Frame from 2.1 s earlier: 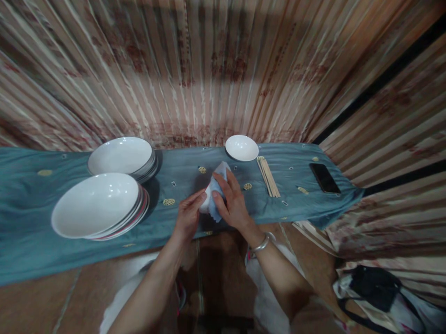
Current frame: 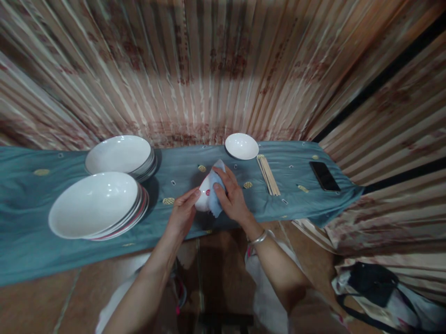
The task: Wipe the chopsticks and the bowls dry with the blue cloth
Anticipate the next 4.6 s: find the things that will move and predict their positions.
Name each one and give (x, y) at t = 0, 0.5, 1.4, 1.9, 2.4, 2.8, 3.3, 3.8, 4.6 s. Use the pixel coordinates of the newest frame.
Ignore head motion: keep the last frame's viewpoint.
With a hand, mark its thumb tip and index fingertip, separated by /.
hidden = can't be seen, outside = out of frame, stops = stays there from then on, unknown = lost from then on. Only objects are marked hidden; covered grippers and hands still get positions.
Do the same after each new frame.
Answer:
small white bowl with red pattern: (206, 193) (210, 190) (217, 188) (220, 187) (213, 188) (208, 194) (205, 197) (211, 192) (213, 192)
blue cloth: (217, 188) (225, 186) (234, 186) (234, 184) (226, 186) (220, 191) (214, 190) (224, 191) (231, 192)
left hand: (204, 190)/(205, 187) (202, 192)/(204, 188) (205, 197)/(205, 192) (212, 201)/(211, 198) (205, 192)/(207, 186) (203, 190)/(204, 186) (205, 191)/(205, 188) (202, 191)/(202, 190) (200, 191)/(200, 192)
right hand: (217, 186)/(212, 169) (226, 175)/(221, 166) (234, 173)/(228, 169) (236, 171)/(232, 163) (229, 176)/(225, 164) (220, 187)/(218, 169) (209, 198)/(205, 179) (227, 182)/(223, 169) (233, 179)/(226, 176)

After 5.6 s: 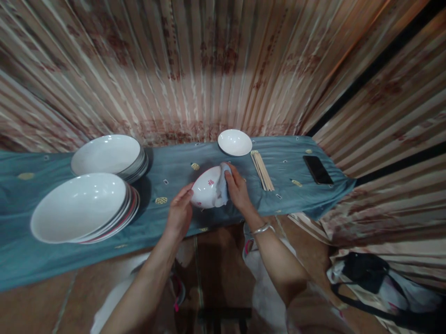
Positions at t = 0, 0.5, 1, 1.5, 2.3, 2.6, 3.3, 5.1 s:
small white bowl with red pattern: (208, 188) (201, 191) (202, 190) (206, 186) (196, 184) (194, 182) (188, 182) hidden
blue cloth: (224, 185) (214, 186) (214, 187) (219, 184) (215, 189) (212, 193) (198, 204) (192, 179)
left hand: (195, 190)/(195, 185) (198, 191)/(198, 190) (198, 188)/(202, 189) (196, 188)/(198, 188) (178, 183)/(184, 175) (176, 181)/(181, 173) (175, 181)/(180, 170) unknown
right hand: (227, 171)/(222, 164) (212, 188)/(208, 170) (214, 183)/(210, 167) (222, 172)/(217, 165) (220, 177)/(216, 173) (216, 182)/(213, 176) (201, 209)/(207, 187) (194, 183)/(187, 168)

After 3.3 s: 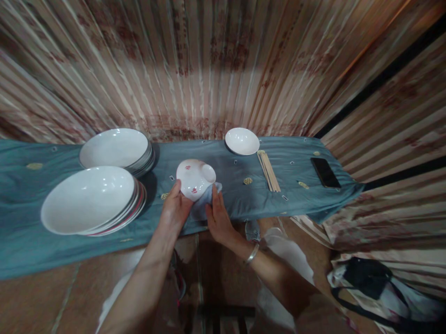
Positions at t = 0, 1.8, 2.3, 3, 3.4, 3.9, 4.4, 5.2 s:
small white bowl with red pattern: (195, 179) hidden (204, 180) (197, 181) (194, 181) (191, 179) (189, 179) (192, 175)
blue cloth: (204, 201) (200, 176) (215, 176) (220, 179) (215, 187) (205, 195) (204, 195) (201, 183)
right hand: (207, 206)/(213, 185) (202, 180)/(195, 165) (219, 164)/(212, 156) (219, 172)/(211, 169) (218, 180)/(213, 173) (211, 194)/(213, 179) (206, 206)/(206, 185) (202, 201)/(192, 186)

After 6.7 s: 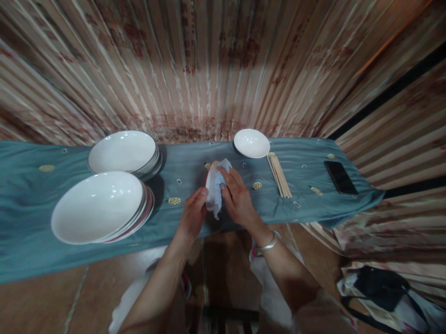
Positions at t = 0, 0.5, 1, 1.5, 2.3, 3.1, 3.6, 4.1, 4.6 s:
small white bowl with red pattern: (212, 184) (218, 187) (214, 185) (205, 184) (201, 185) (204, 184) stops
blue cloth: (217, 187) (230, 183) (236, 183) (225, 190) (217, 203) (222, 193) (218, 194) (219, 198) (216, 200)
left hand: (210, 189)/(212, 192) (213, 190)/(216, 192) (204, 186)/(207, 186) (189, 182)/(193, 176) (184, 184)/(190, 175) (193, 182)/(198, 178) stops
right hand: (223, 187)/(217, 168) (233, 175)/(226, 166) (234, 174)/(225, 175) (227, 184)/(220, 181) (222, 202)/(217, 191) (227, 193)/(221, 181) (218, 197)/(219, 176) (223, 196)/(219, 183) (224, 199)/(218, 181)

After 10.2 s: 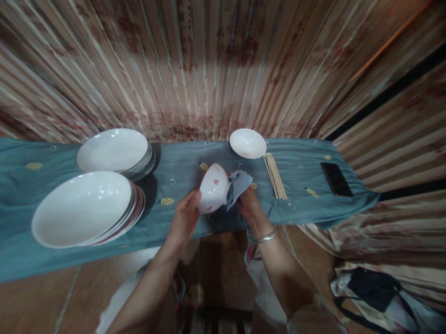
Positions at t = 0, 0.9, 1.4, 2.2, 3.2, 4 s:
small white bowl with red pattern: (213, 188) (206, 186) (209, 182) (235, 195) (256, 150) (250, 139)
blue cloth: (238, 187) (228, 196) (221, 200) (259, 223) (258, 181) (255, 166)
left hand: (205, 192)/(206, 196) (194, 184)/(194, 186) (203, 184)/(205, 189) (249, 214)/(254, 216) (246, 156)/(239, 148) (238, 144)/(235, 140)
right hand: (233, 179)/(232, 179) (226, 193)/(224, 192) (230, 197)/(228, 184) (254, 190)/(250, 192) (274, 164)/(266, 162) (264, 148)/(260, 145)

